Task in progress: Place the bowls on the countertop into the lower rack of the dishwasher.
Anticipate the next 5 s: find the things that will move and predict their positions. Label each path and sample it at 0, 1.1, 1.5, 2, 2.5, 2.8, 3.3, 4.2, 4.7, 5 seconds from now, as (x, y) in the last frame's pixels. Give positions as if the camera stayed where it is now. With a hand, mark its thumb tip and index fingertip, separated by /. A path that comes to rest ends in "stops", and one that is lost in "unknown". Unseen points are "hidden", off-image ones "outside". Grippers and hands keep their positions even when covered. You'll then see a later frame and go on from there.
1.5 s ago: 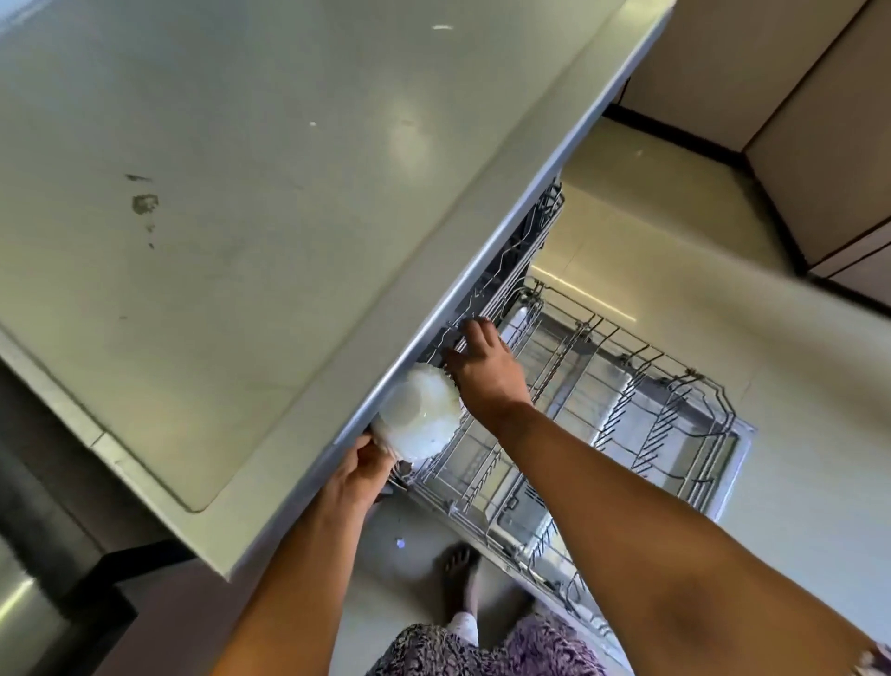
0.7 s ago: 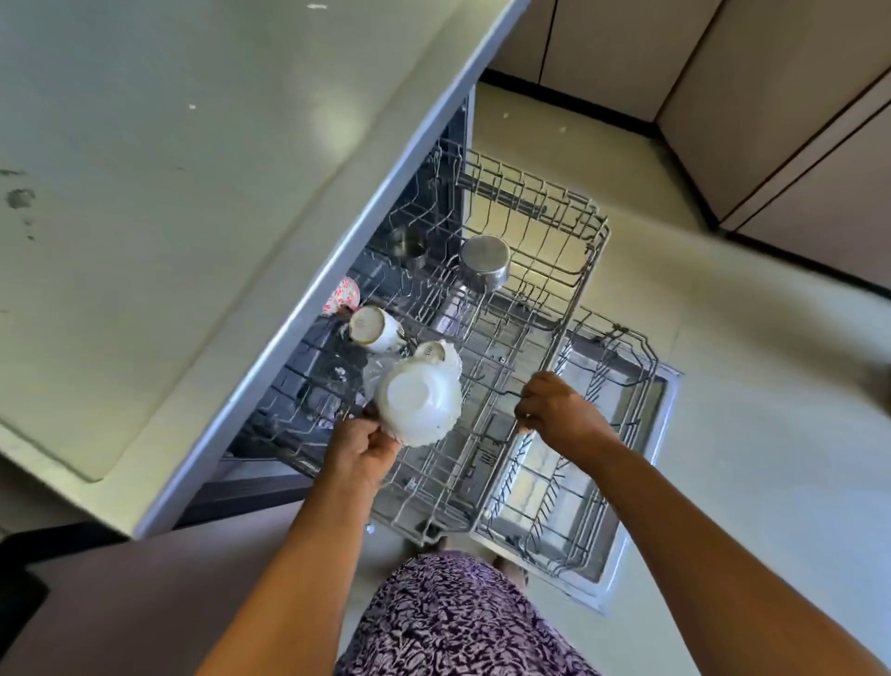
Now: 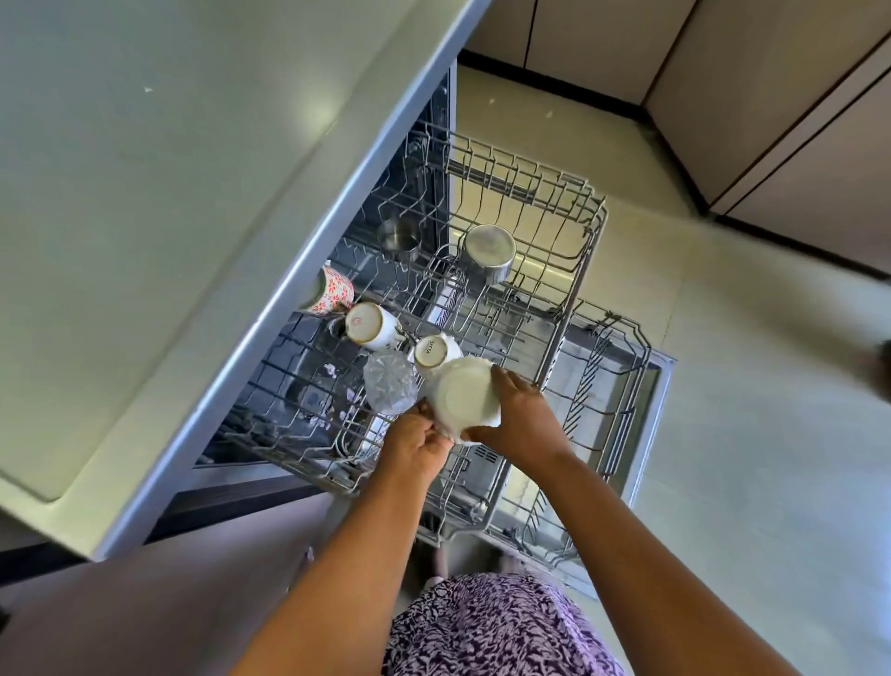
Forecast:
white scalloped bowl: (465, 396) (440, 418) (486, 342) (518, 258) (522, 241) (519, 235) (512, 259) (390, 233) stops
upper wire dishwasher rack: (418, 334) (418, 334) (418, 334) (418, 334) (418, 334) (418, 334) (418, 334) (421, 330) (372, 311) (422, 234)
steel cup: (487, 254) (487, 254) (487, 254) (487, 254) (490, 244) (460, 231) (467, 239) (462, 237) hidden hidden
left hand: (440, 416)/(445, 398) (446, 418)/(422, 416) (489, 352)/(472, 355) (490, 277)/(494, 278) (502, 278)/(481, 217) (469, 264)/(445, 202) (466, 275)/(444, 200) (539, 388)/(530, 303) (396, 330)/(394, 276) unknown
right hand: (463, 435)/(492, 364) (442, 438)/(460, 395) (467, 378)/(513, 320) (499, 296)/(541, 236) (505, 281)/(550, 226) (502, 274)/(546, 225) (501, 296)/(532, 240) (552, 334)/(565, 308) (423, 279)/(439, 251) (388, 280)/(407, 252)

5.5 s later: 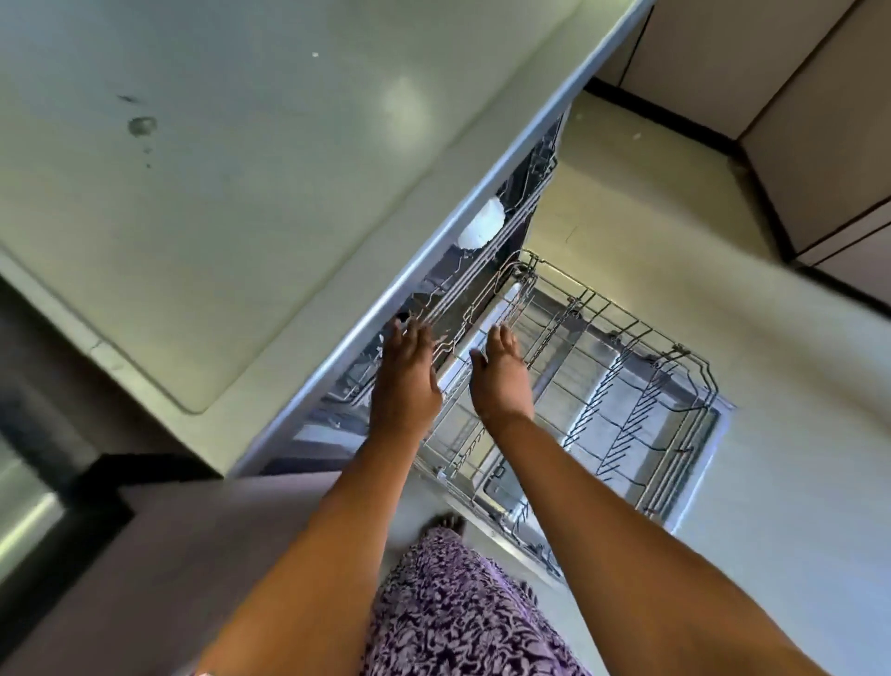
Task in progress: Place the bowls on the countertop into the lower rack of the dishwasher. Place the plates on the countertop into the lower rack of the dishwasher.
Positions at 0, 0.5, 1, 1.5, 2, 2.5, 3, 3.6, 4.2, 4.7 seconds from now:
dark gray speckled plate: hidden hidden outside outside outside outside (5, 584) (640, 445) (581, 354) (584, 270)
left hand: (423, 364)/(422, 317) (335, 556)/(355, 539) unknown
right hand: (478, 352)/(497, 319) (408, 496)/(419, 417) outside outside outside outside (230, 606)/(264, 497) (794, 488)/(823, 457) (643, 390)/(659, 379) (635, 286)/(646, 277)

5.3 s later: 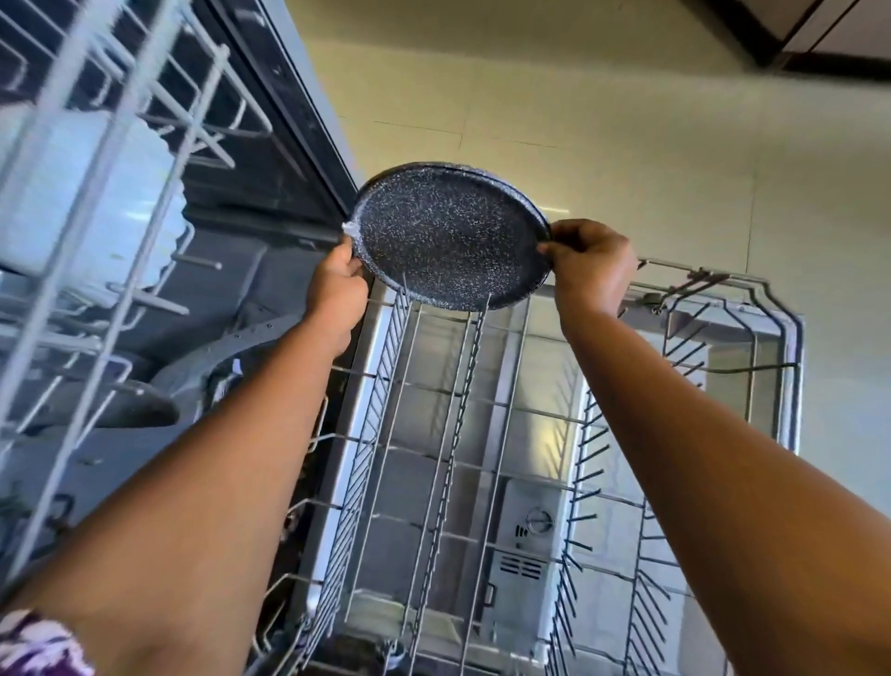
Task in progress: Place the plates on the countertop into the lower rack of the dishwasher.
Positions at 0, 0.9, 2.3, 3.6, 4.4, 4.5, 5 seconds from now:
left hand: (354, 298)/(348, 241) outside unknown
right hand: (541, 252)/(545, 230) outside/(757, 625) unknown

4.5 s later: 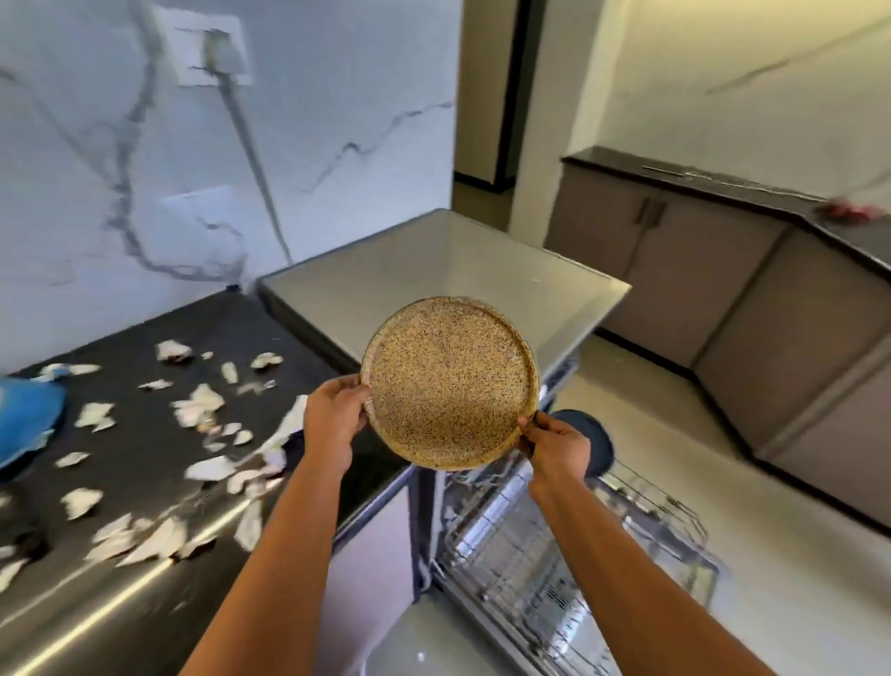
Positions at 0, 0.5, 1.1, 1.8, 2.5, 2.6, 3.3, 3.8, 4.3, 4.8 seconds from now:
tan speckled plate: (450, 382) (632, 394) (611, 444) (577, 448) (581, 446) (577, 452) (579, 453) (579, 453) (579, 453) hidden
left hand: (369, 389)/(367, 380) (576, 368)/(557, 362) (569, 411)/(553, 429) (540, 427)/(537, 434) (540, 424)/(544, 434) (543, 428)/(544, 438) (544, 447)/(543, 460) (565, 481)/(558, 483) (519, 449)/(522, 447) (244, 511)/(251, 501)
right hand: (519, 423)/(526, 417) (667, 454)/(676, 454) (644, 486)/(650, 489) (609, 471)/(614, 472) (610, 477)/(615, 475) (606, 482)/(611, 481) (589, 496)/(597, 496) (583, 501)/(589, 496) (534, 424)/(527, 411) (315, 441)/(298, 428)

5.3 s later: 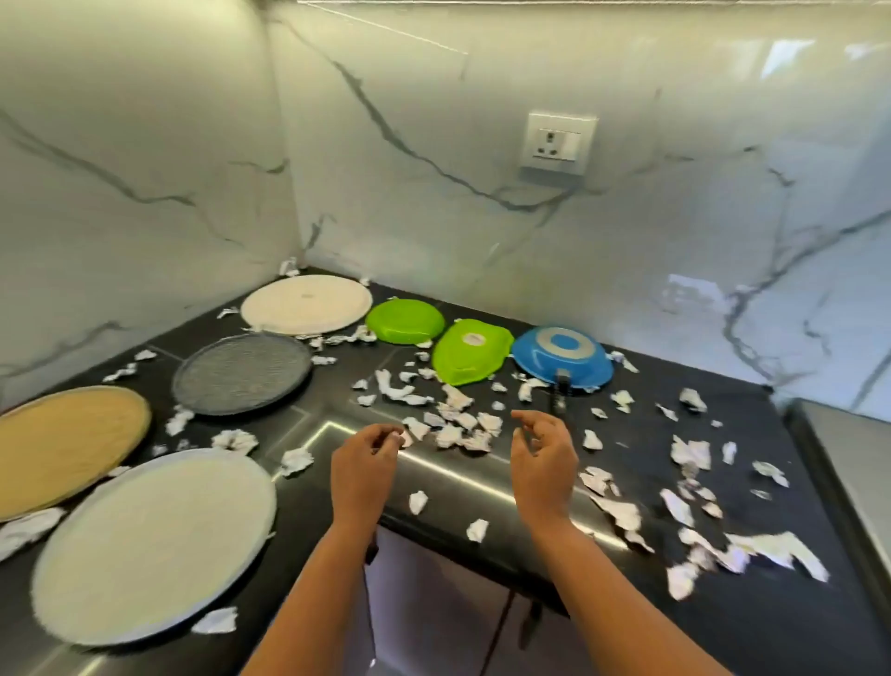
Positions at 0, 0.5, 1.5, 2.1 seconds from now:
off-white speckled plate: (154, 544) (154, 544) (166, 534) (268, 466)
left hand: (388, 434)/(397, 434) (211, 448)/(224, 443) (24, 578)/(29, 579) (169, 461)/(175, 462)
right hand: (515, 429)/(507, 412) (351, 416)/(340, 402) (233, 474)/(244, 458) (349, 422)/(340, 423)

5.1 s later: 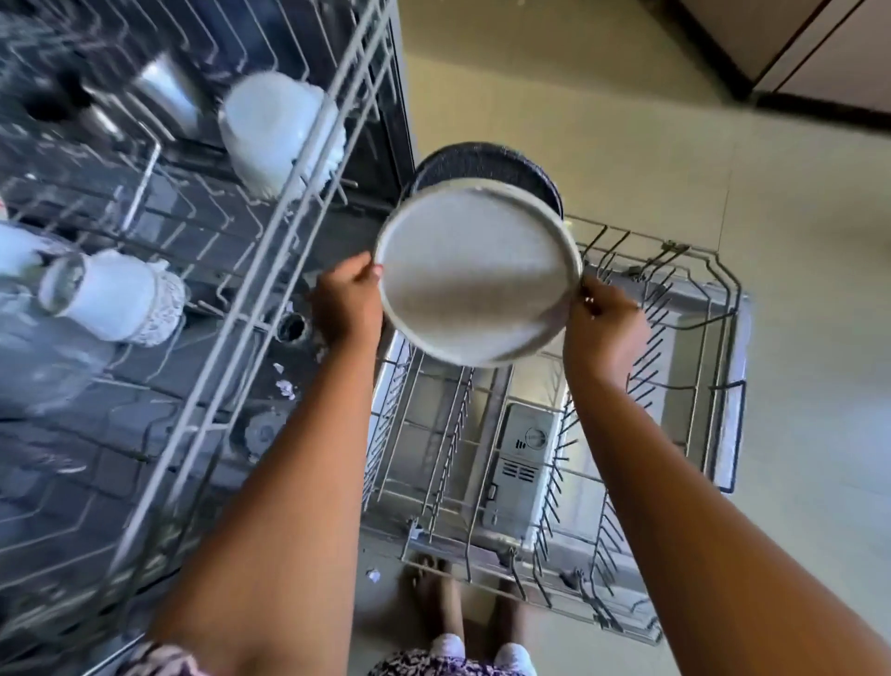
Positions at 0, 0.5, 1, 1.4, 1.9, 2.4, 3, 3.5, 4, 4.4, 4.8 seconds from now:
left hand: (379, 271)/(367, 258) (391, 254)/(394, 263) (403, 252)/(403, 267) (398, 276)/(397, 271) (420, 389)/(408, 366) (436, 553)/(441, 496) unknown
right hand: (581, 291)/(577, 273) (553, 294)/(555, 273) (558, 316)/(547, 303) (542, 323)/(531, 312) (504, 424)/(522, 396) (532, 578)/(543, 489) unknown

